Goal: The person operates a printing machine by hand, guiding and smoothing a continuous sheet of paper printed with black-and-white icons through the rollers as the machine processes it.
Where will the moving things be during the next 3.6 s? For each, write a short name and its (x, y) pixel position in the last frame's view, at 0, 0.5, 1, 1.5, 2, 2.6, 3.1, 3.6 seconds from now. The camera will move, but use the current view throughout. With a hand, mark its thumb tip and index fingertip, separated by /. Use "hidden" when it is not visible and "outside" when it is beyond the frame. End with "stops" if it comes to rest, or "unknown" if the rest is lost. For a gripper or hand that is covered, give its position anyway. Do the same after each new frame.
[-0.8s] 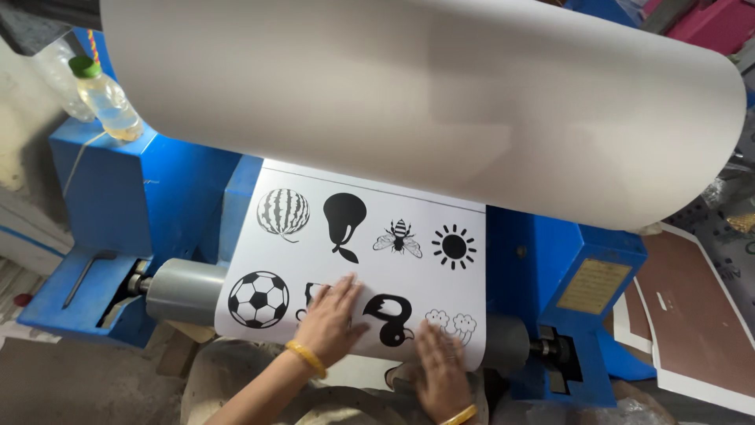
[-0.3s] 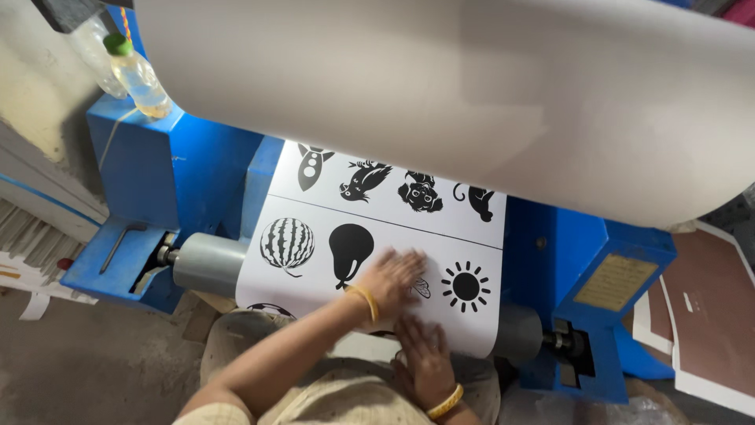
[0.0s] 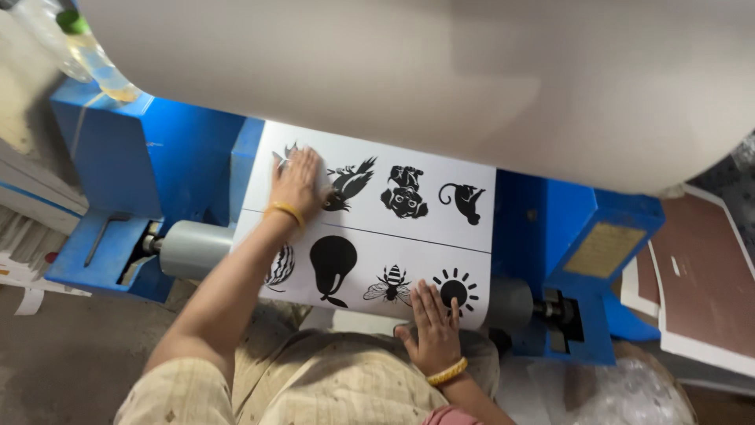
white paper sheet printed with black icons: (368, 227) (362, 224) (369, 229) (368, 222) (368, 224) (362, 228) (353, 221) (353, 226)
left hand: (334, 186)/(314, 149) (448, 247)/(456, 213) (317, 180)/(305, 149) (299, 240)/(281, 209) (302, 255)/(283, 222) (351, 245)/(337, 207) (402, 226)/(401, 186) (269, 214)/(246, 181)
right hand: (397, 329)/(414, 290) (372, 338)/(379, 294) (385, 207)/(389, 172) (366, 172)/(383, 139) (356, 192)/(371, 151) (410, 296)/(431, 257) (387, 341)/(390, 309) (380, 293)/(393, 256)

